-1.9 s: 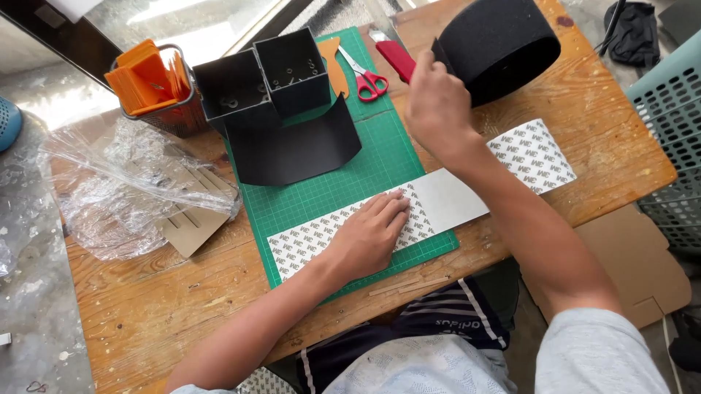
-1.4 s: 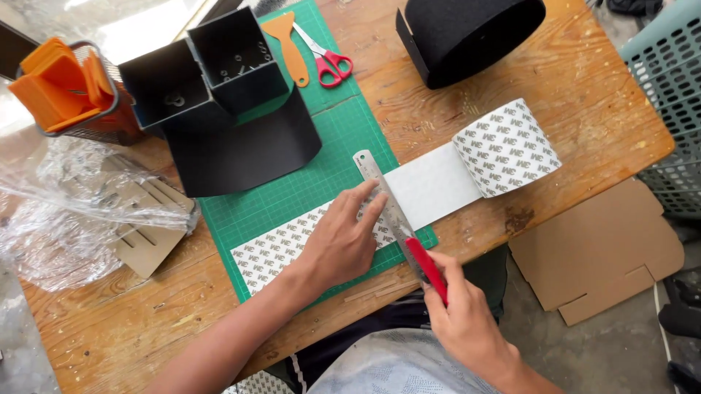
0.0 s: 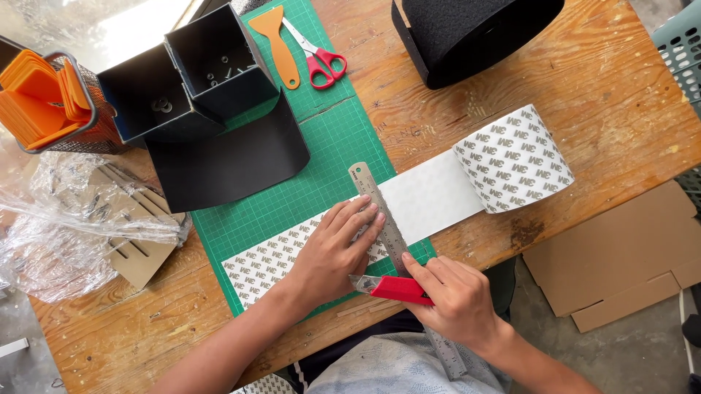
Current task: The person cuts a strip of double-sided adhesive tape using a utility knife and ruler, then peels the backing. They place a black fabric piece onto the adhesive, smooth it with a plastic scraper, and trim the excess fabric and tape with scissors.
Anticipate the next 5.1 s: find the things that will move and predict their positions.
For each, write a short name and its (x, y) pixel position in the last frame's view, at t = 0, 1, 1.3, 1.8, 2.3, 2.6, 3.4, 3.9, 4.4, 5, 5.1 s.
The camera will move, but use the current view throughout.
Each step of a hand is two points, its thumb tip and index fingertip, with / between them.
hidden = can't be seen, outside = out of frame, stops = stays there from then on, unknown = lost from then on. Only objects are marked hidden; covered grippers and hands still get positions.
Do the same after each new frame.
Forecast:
red utility knife: (399, 289) (401, 292) (401, 291) (420, 267) (398, 208) (392, 217) (408, 247) (436, 290) (327, 128) (335, 140) (335, 140)
steel ruler: (406, 269) (407, 267) (407, 266) (408, 269) (404, 269) (402, 271) (400, 270) (403, 276) (406, 285) stops
left hand: (367, 246)/(384, 219) (370, 243)/(384, 218) (369, 242)/(384, 218) (371, 240)/(383, 217) (367, 240)/(380, 219) (368, 242)/(379, 219) (369, 241)/(376, 219) (364, 242)/(378, 223) (359, 245)/(373, 230) (357, 245)/(365, 233) (357, 247)/(364, 232)
right hand: (394, 284)/(405, 256) (398, 287)/(407, 257) (398, 287)/(406, 257) (408, 285)/(428, 249) (400, 239)/(405, 195) (393, 246)/(390, 199) (413, 288)/(412, 249) (442, 323)/(439, 275) (349, 166)/(345, 122) (476, 200)/(548, 137) (474, 199)/(546, 139)

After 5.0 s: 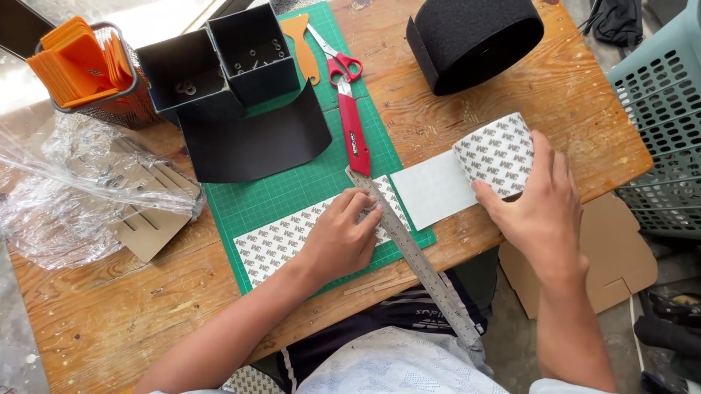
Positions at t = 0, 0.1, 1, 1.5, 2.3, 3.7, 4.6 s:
steel ruler: (417, 260) (418, 261) (417, 270) (409, 281) (390, 279) (401, 286) (403, 308)
roll of 3M double-sided tape: (497, 154) (498, 154) (420, 126) (395, 87) (365, 16) outside outside
roll of black fabric: (475, 39) (475, 39) (475, 39) (475, 39) (475, 39) (459, 31) (426, 35)
right hand: (478, 184)/(538, 132) (476, 184)/(537, 133) (395, 157)/(453, 101) (384, 127)/(409, 80) outside (429, 35)/outside (412, 55)/outside

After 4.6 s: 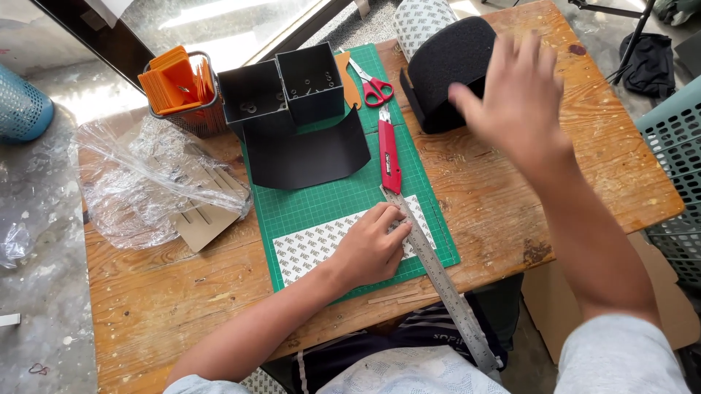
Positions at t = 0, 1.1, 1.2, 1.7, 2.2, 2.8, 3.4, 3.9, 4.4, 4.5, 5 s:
red utility knife: (389, 153) (389, 153) (389, 153) (387, 146) (416, 130) (421, 139) stops
steel ruler: (440, 280) (440, 167) (434, 156) (426, 139) stops
strip of 3M double-sided tape: (353, 241) (352, 243) (353, 243) (349, 244) (349, 244) (343, 248) (305, 238) (300, 238) (318, 236) (320, 233) (327, 226)
left hand: (397, 236)/(406, 231) (395, 245)/(406, 209) (395, 245)/(407, 210) (393, 243)/(403, 213) (392, 243)/(401, 200) (392, 237)/(401, 201) (368, 196)/(360, 191) (362, 195)/(358, 190) (351, 188)/(352, 167) (349, 200)/(347, 199) (388, 235)/(384, 244)
right hand: (451, 89)/(506, 43) (447, 209)/(461, 191) (433, 187)/(450, 173) (374, 171)/(401, 162) (411, 158)/(433, 149) (419, 227)/(419, 229) (387, 225)/(386, 230) (382, 228)/(380, 234) (384, 238)/(387, 240) (387, 236)/(389, 237) (392, 237)/(393, 235)

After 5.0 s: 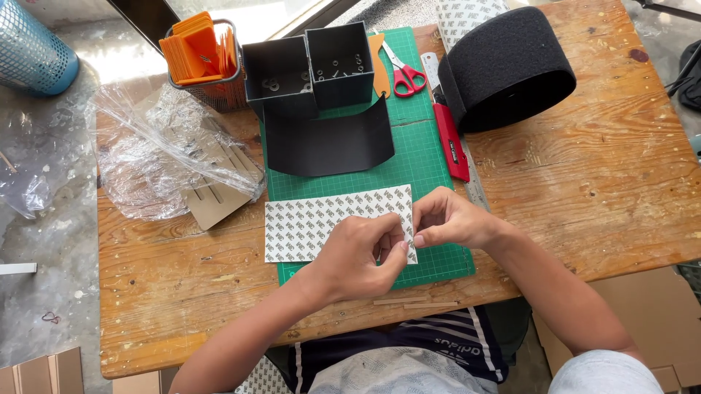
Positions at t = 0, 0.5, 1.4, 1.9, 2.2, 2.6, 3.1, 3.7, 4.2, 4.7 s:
strip of 3M double-sided tape: (340, 225) (335, 226) (356, 237) (319, 254) (311, 257) (306, 262) (274, 277) (274, 277) (264, 272) (263, 269)
black fabric piece: (329, 141) (329, 141) (329, 141) (329, 141) (329, 141) (330, 148) (388, 245) (398, 245) (403, 247) (391, 248)
left hand: (404, 244)/(399, 253) (400, 243)/(391, 255) (229, 272)/(227, 259) (303, 288)/(308, 275) (301, 287)/(302, 278) (291, 293)/(293, 286) (266, 329)/(273, 239) (300, 258)/(296, 253) (286, 267)/(290, 252) (283, 272)/(293, 250)
right hand: (407, 245)/(409, 243) (403, 242)/(405, 245) (515, 239)/(521, 250) (486, 246)/(503, 256) (484, 207)/(503, 212) (402, 134)/(374, 130) (469, 176)/(472, 180) (482, 220)/(479, 222) (473, 233)/(475, 243) (468, 231)/(466, 235)

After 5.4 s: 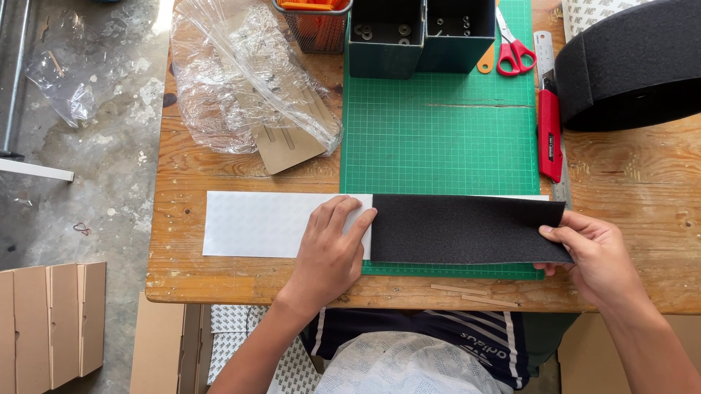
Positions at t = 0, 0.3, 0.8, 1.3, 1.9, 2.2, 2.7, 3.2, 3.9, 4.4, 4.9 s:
strip of 3M double-sided tape: (361, 227) (361, 226) (362, 227) (364, 226) (370, 217) (375, 210) (378, 209) (377, 211) (373, 220) (378, 228) (372, 269)
black fabric piece: (468, 230) (467, 230) (466, 231) (466, 232) (463, 232) (463, 229) (459, 228) (458, 227) (457, 229) (457, 233) (458, 271)
left hand: (353, 234)/(372, 212) (353, 234)/(373, 212) (353, 235)/(373, 212) (352, 236)/(379, 210) (361, 227)/(382, 208) (360, 221)/(385, 203) (366, 219)/(387, 201) (365, 218)/(388, 201) (366, 225)/(389, 203) (365, 232)/(389, 211) (343, 315)/(377, 266)
right hand: (541, 230)/(555, 245) (540, 228)/(545, 242) (539, 229)/(543, 240) (539, 233)/(538, 240) (543, 232)/(554, 251) (540, 233)/(552, 249) (538, 228)/(557, 243) (539, 228)/(557, 241) (537, 228)/(571, 241) (552, 232)/(539, 199) (534, 317)/(536, 275)

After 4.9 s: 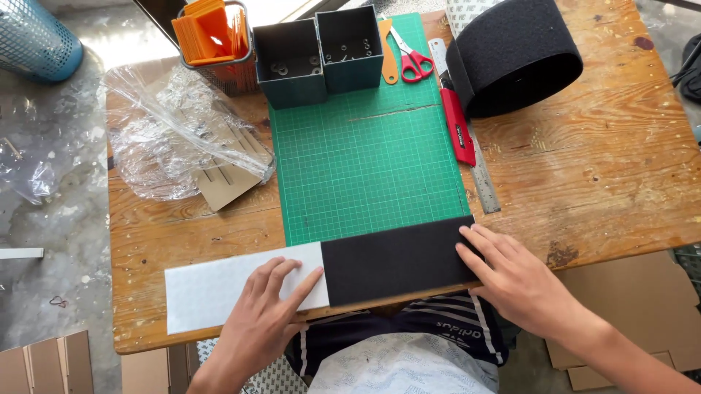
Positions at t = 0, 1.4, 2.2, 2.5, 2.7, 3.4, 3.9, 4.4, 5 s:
strip of 3M double-sided tape: (315, 275) (289, 218) (290, 216) (290, 216) (290, 216) (290, 216) (286, 218) (284, 220) (278, 228)
black fabric piece: (399, 260) (371, 179) (371, 176) (371, 176) (371, 176) (371, 176) (366, 184) (369, 186) (357, 189)
orange plastic scraper: (388, 53) (381, 42) (389, 43) (407, 64) (402, 94) (376, 125) (430, 177) (456, 201) (413, 196)
left hand: (302, 324)/(318, 270) (371, 248)/(367, 205) (399, 268)/(395, 229) (400, 269)/(395, 231) (402, 264)/(396, 231) (419, 262)/(414, 226) (435, 270)/(422, 243) (479, 276)/(467, 229) (479, 292)/(459, 234)
right hand: (471, 287)/(460, 248) (388, 85)/(388, 66) (384, 76)/(398, 62) (415, 63)/(422, 51) (434, 103)/(435, 93) (391, 115)/(384, 113) (444, 199)/(450, 189) (487, 206)/(454, 201) (430, 203)/(417, 208)

